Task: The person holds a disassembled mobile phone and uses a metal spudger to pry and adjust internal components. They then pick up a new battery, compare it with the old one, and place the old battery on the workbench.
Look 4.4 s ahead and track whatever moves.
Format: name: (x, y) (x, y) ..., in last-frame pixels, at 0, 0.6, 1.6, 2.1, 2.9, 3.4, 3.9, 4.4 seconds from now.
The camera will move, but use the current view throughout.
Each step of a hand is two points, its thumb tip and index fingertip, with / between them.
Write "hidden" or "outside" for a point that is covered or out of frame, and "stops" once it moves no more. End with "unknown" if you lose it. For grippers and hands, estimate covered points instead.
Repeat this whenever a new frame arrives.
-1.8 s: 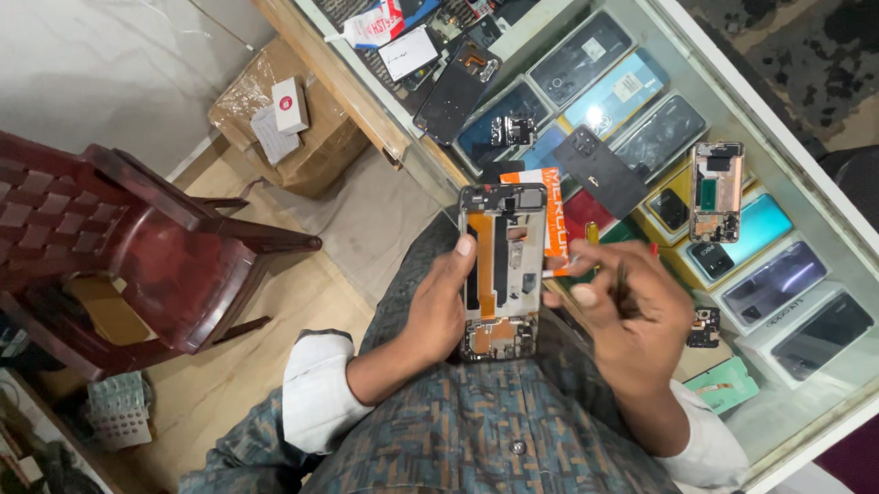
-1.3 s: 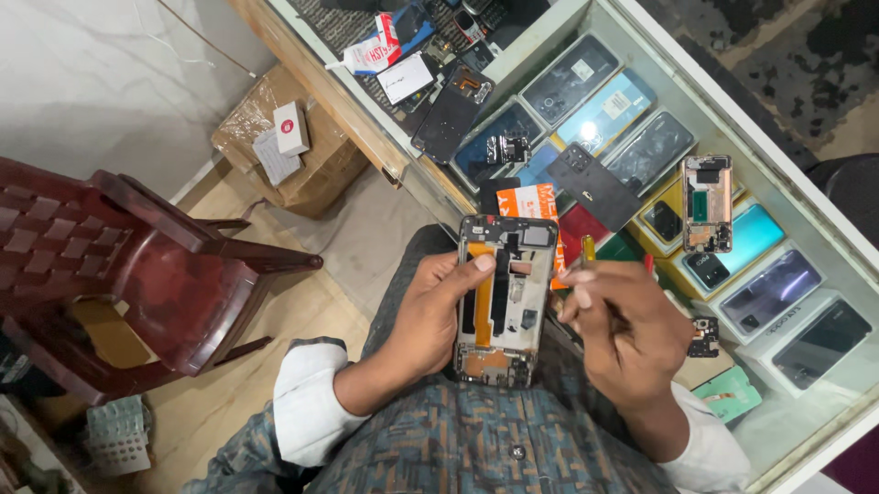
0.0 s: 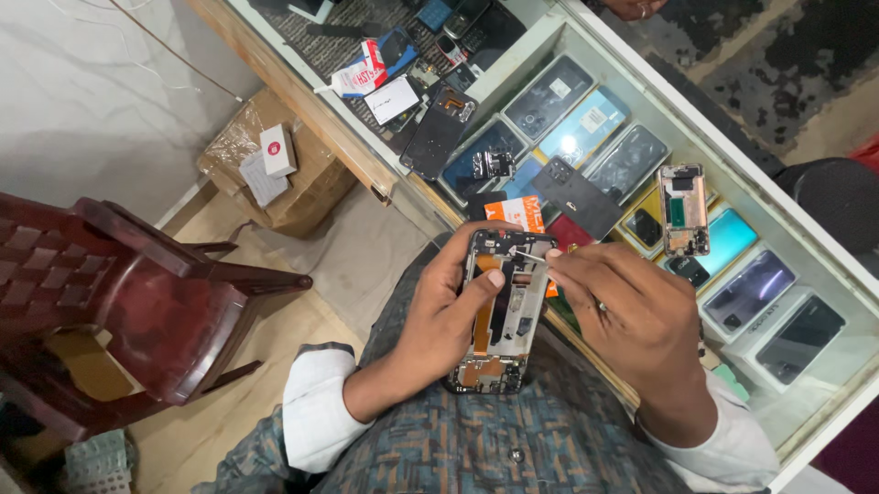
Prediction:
disassembled phone with orange flex cable: (501, 312) (492, 308) (480, 323) (483, 326) (481, 314) (483, 313) (500, 305) (501, 299)
thin metal spudger tool: (547, 263) (545, 264) (547, 261) (533, 287) (551, 265) (525, 301) (537, 281) (535, 277)
left hand: (498, 275)/(511, 239) (488, 279)/(498, 209) (484, 259)/(484, 245) (475, 253)/(487, 238) (475, 258)/(482, 230) (468, 267)/(487, 237) (483, 269)/(497, 257) (496, 271)/(509, 256)
right hand: (553, 271)/(559, 258) (559, 284)/(553, 262) (559, 273)/(564, 261) (545, 296)/(549, 283) (552, 288)/(555, 267) (508, 291)/(513, 273) (550, 289)/(552, 272) (545, 290)/(544, 268)

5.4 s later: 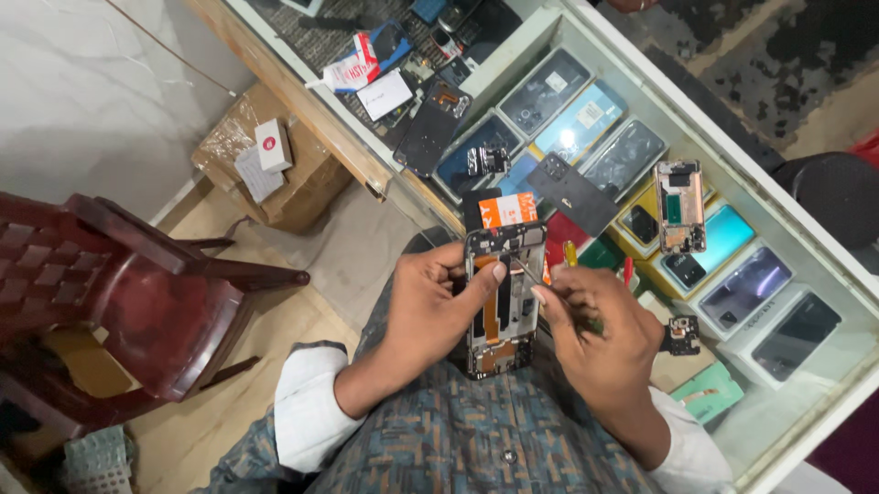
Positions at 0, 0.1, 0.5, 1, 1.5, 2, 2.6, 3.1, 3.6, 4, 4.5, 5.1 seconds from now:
thin metal spudger tool: (540, 284) (538, 281) (537, 281) (540, 267) (534, 254) (548, 259) (545, 257) (543, 263) (543, 267) (551, 269) (548, 269) (544, 275)
left hand: (499, 267)/(510, 260) (500, 266)/(508, 259) (498, 265)/(507, 255) (504, 259)/(514, 251) (504, 248)/(515, 244) (510, 250)/(521, 245) (506, 255)/(520, 248) (505, 256)/(516, 252) (502, 262)/(514, 258) (502, 271)/(516, 263) (497, 271)/(513, 261) (491, 271)/(504, 261)
right hand: (541, 290)/(558, 277) (543, 288)/(554, 279) (534, 292)/(547, 269) (550, 285)/(548, 260) (538, 279)/(541, 257) (580, 274)/(562, 250) (575, 276)/(559, 253) (562, 277)/(556, 260) (578, 287)/(557, 261) (561, 284)/(561, 261) (560, 289)/(561, 266) (546, 280)/(556, 268)

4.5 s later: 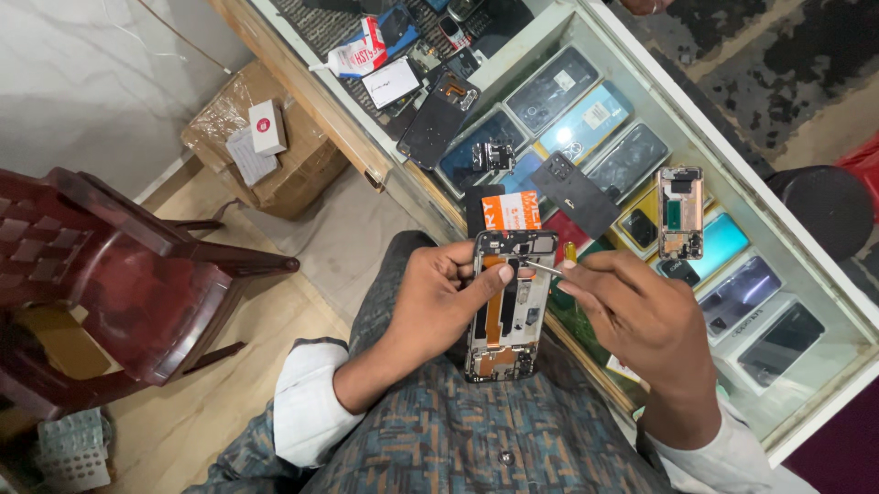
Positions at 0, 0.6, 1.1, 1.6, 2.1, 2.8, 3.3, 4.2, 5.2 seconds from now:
disassembled phone with orange flex cable: (510, 306) (499, 305) (508, 306) (544, 309) (573, 305) (573, 298) (570, 295) (577, 302) (579, 306)
thin metal spudger tool: (556, 272) (552, 277) (558, 273) (587, 279) (630, 288) (635, 276) (627, 276) (644, 280) (644, 275)
left hand: (505, 271)/(520, 262) (497, 271)/(511, 261) (504, 272)/(520, 261) (545, 273)/(560, 263) (579, 274)/(588, 270) (588, 270)/(602, 260) (587, 268)/(598, 260) (591, 276)/(605, 266) (596, 278)/(609, 268)
right hand: (567, 292)/(570, 269) (553, 283)/(564, 272) (571, 287)/(571, 271) (601, 297)/(599, 279) (626, 297)/(642, 281) (637, 290)/(646, 264) (643, 296)/(639, 268) (664, 294)/(654, 273) (663, 288)/(645, 266)

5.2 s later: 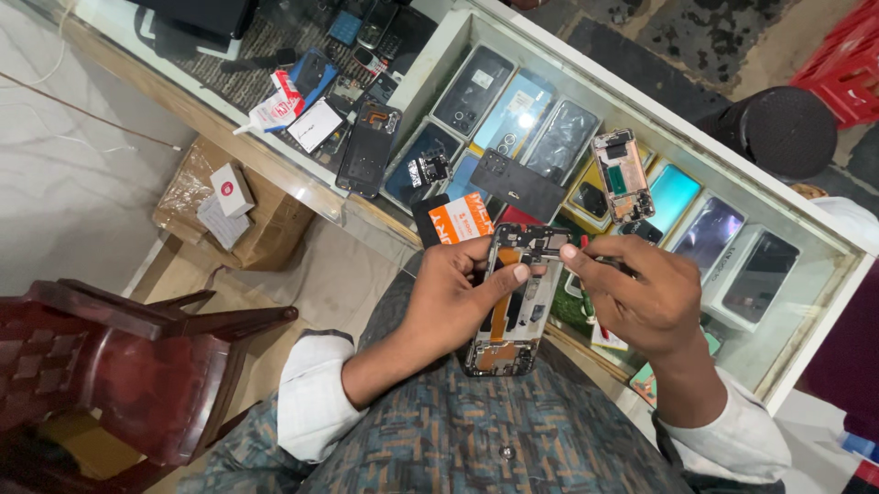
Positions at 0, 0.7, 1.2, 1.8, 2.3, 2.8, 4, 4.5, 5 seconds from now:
disassembled phone with orange flex cable: (516, 301) (513, 302) (512, 301) (505, 312) (482, 321) (481, 323) (495, 314) stops
thin metal spudger tool: (570, 255) (559, 261) (554, 263) (550, 271) (524, 274) (534, 280) (555, 273) (558, 275) (553, 269)
left hand: (524, 270)/(537, 256) (518, 270)/(528, 263) (515, 265)/(529, 256) (514, 270)/(525, 267) (490, 275)/(497, 276) (485, 278)/(499, 275) (507, 290)/(511, 282) stops
right hand: (593, 263)/(565, 247) (580, 264)/(561, 248) (573, 269)/(560, 253) (594, 297)/(554, 263) (571, 290)/(531, 274) (577, 296)/(540, 275) (568, 287)/(562, 267) (565, 289)/(581, 281) (591, 272)/(564, 261)

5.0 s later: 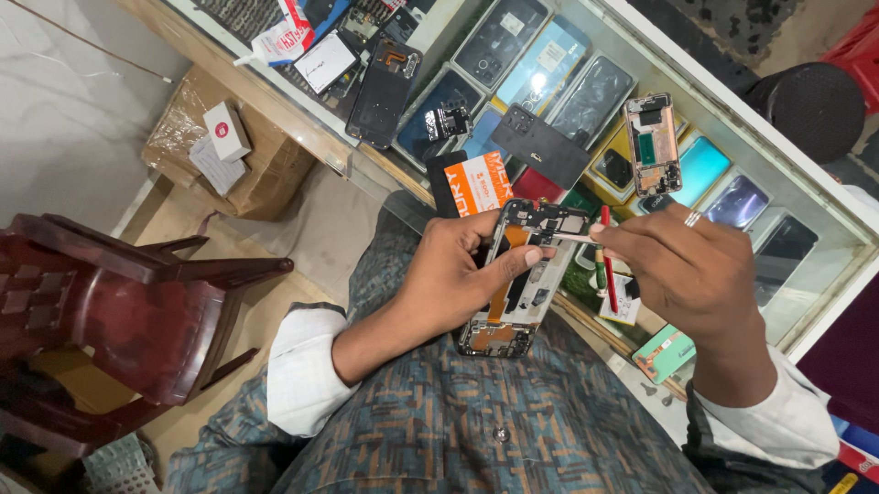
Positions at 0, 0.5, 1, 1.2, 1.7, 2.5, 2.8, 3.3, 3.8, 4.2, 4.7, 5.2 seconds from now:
disassembled phone with orange flex cable: (522, 279) (525, 281) (524, 280) (522, 282) (523, 285) (521, 290) (520, 290) (521, 292) (519, 289) (518, 286) (522, 282) (495, 289)
thin metal spudger tool: (586, 239) (593, 242) (587, 242) (587, 242) (591, 245) (604, 248) (586, 243) (587, 247) (588, 246) (581, 249) (584, 246) (552, 246)
left hand: (538, 255)/(538, 249) (541, 256)/(541, 250) (539, 256)/(542, 247) (538, 255)/(542, 247) (540, 259)/(545, 253) (538, 264)/(541, 257) (536, 261)/(541, 253) (536, 263)/(541, 257) (536, 261)/(539, 255) (532, 258)/(538, 252) (535, 256)/(545, 245) (509, 259)/(520, 246)
right hand: (627, 244)/(602, 231) (604, 247)/(605, 233) (588, 253)/(609, 240) (591, 255)/(605, 238) (586, 260)/(600, 237) (585, 262)/(610, 245) (586, 255)/(606, 242) (583, 265)/(600, 246) (582, 270)/(600, 244) (582, 256)/(600, 239) (590, 254)/(600, 243) (560, 257)/(564, 244)

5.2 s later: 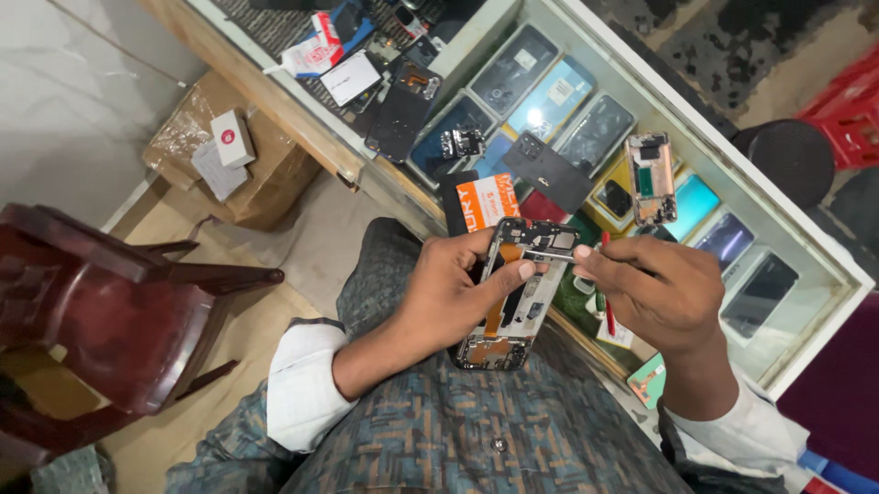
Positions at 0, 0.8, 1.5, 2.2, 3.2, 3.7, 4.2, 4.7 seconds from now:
disassembled phone with orange flex cable: (514, 295) (446, 303) (409, 313) (443, 292) (512, 249) (475, 253) (432, 257) (432, 241)
thin metal spudger tool: (569, 258) (491, 257) (467, 294) (498, 275) (547, 231) (587, 238) (542, 243) hidden
left hand: (529, 267)/(539, 256) (451, 280)/(452, 276) (412, 325)/(406, 293) (442, 308)/(428, 266) (506, 285)/(509, 238) (455, 231)/(461, 205) (414, 234)/(419, 217) (407, 235)/(396, 210)
right hand: (575, 269)/(582, 256) (501, 256)/(506, 245) (433, 294)/(434, 282) (458, 283)/(460, 279) (516, 249)/(519, 245) (569, 247)/(564, 245) (536, 251)/(550, 242) (523, 247)/(495, 240)

